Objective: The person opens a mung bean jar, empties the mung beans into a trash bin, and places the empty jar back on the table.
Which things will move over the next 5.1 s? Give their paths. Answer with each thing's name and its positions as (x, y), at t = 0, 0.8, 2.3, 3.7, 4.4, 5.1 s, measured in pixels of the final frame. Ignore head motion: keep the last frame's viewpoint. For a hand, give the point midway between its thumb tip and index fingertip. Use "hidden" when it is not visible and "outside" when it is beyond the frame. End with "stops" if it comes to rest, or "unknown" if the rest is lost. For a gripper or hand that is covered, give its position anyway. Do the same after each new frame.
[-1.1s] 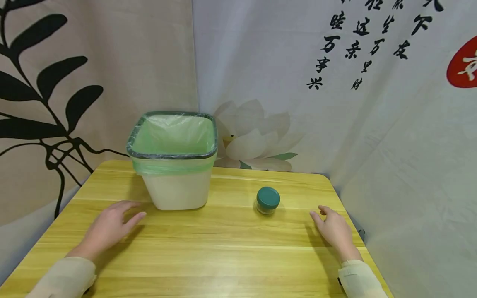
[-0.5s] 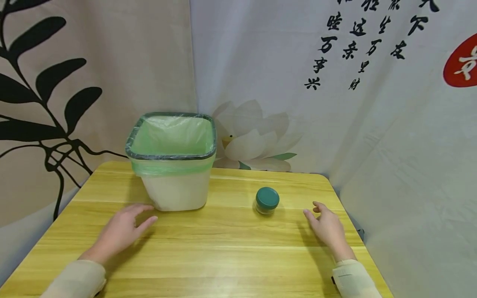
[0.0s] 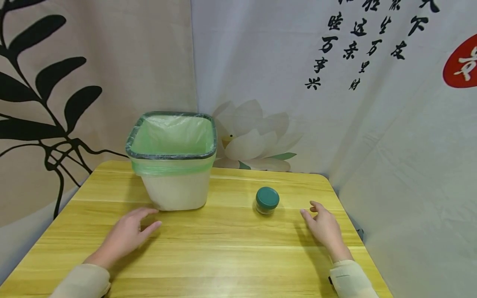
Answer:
left hand: (155, 216) (165, 219) (180, 216) (189, 220) (196, 225) (199, 226)
right hand: (302, 206) (298, 206) (291, 206) (278, 199) (272, 198) (265, 197)

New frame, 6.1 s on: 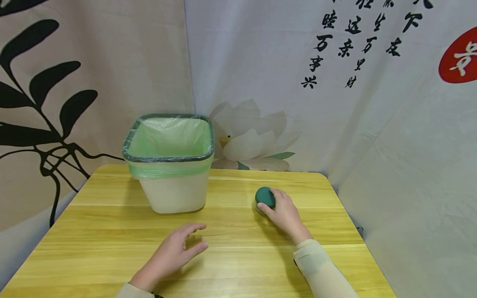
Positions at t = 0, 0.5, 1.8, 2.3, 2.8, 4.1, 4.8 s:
left hand: (204, 234) (207, 236) (209, 239) stops

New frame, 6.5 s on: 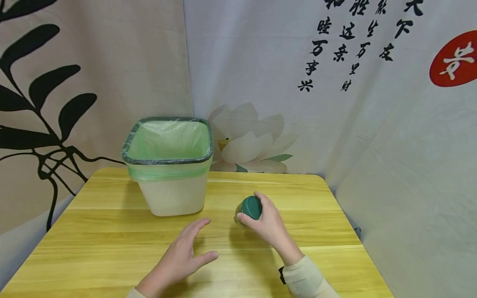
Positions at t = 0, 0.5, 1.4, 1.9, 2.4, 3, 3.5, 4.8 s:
small clear jar of mung beans: (242, 214) (238, 215) (228, 218) (222, 221) (219, 225) (220, 226) stops
round dark green jar lid: (252, 208) (249, 209) (239, 211) (235, 215) (230, 218) (228, 220) stops
left hand: (210, 234) (208, 228) (213, 225) (218, 222) (220, 223) (221, 223) (222, 225) (225, 227)
right hand: (243, 202) (238, 204) (229, 205) (224, 208) (220, 211) stops

